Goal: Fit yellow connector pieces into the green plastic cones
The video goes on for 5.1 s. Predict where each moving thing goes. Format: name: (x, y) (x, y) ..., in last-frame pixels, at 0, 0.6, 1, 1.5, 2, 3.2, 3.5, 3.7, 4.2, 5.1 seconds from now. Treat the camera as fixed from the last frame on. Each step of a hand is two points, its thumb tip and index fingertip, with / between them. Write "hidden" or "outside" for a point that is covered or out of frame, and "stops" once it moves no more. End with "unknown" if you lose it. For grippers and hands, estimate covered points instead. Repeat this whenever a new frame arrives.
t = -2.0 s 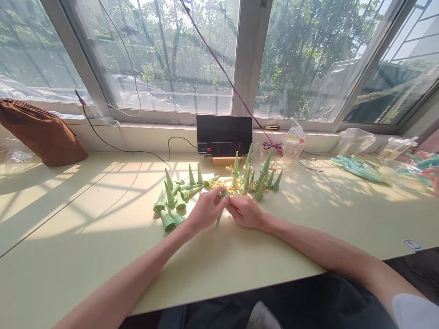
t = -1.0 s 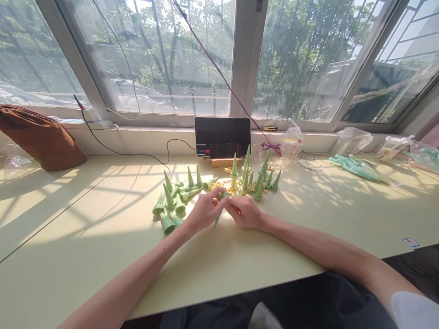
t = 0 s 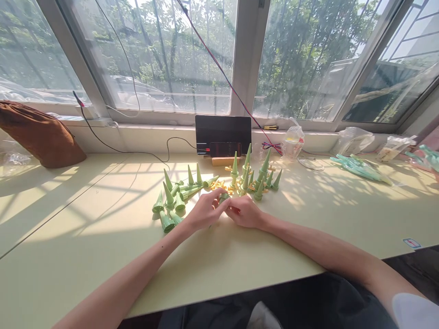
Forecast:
right hand: (228, 208)/(234, 215) (227, 208)/(234, 215) (227, 209)/(234, 216) (228, 210)/(235, 216) (228, 210)/(234, 216) (229, 209)/(234, 216) (228, 208)/(232, 215) (227, 205)/(226, 212) (230, 204)/(230, 210) (228, 198)/(233, 210)

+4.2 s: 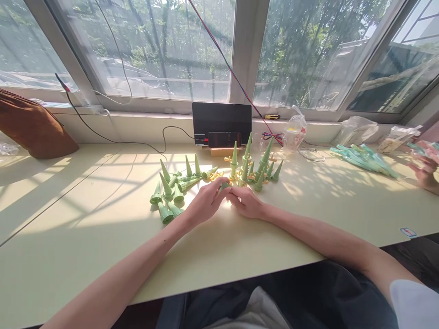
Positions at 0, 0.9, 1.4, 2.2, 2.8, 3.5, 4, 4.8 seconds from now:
green plastic cone: (224, 187) (220, 186) (217, 196) (221, 193) stops
right hand: (228, 195)/(229, 202) (226, 190)/(232, 201) (224, 194)/(223, 196) (228, 187)/(230, 195) (229, 185)/(236, 195) (228, 189)/(234, 197) stops

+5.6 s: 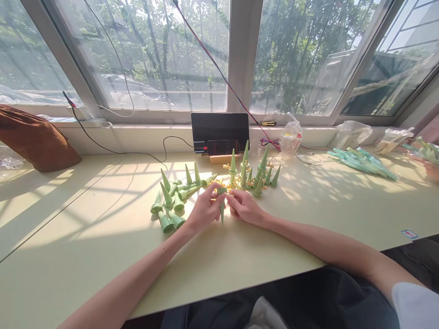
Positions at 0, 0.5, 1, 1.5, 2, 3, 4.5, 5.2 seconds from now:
right hand: (227, 197)/(233, 206) (227, 197)/(234, 205) (227, 197)/(231, 206) (229, 193)/(232, 203) (229, 193)/(236, 203) (232, 190)/(231, 207) (223, 203)/(230, 205) (224, 205)/(231, 201)

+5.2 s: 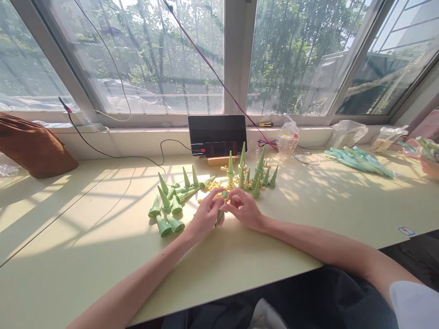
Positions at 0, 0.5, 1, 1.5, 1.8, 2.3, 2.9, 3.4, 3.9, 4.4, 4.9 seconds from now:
green plastic cone: (221, 209) (222, 209) (218, 203) (215, 200) (220, 207) stops
left hand: (226, 197)/(229, 191) (225, 198)/(228, 194) (222, 192)/(221, 188) (217, 193)/(215, 188) (216, 193)/(214, 190) (220, 198)/(221, 197) (219, 208)/(224, 213) (241, 226)/(238, 236) stops
right hand: (223, 207)/(230, 203) (222, 206)/(231, 204) (222, 204)/(228, 200) (225, 204)/(236, 212) (223, 210)/(237, 215) (227, 207)/(240, 213) (227, 211)/(238, 219) (221, 186)/(220, 189) (218, 203)/(215, 201) (222, 186)/(214, 187) (209, 188)/(203, 190)

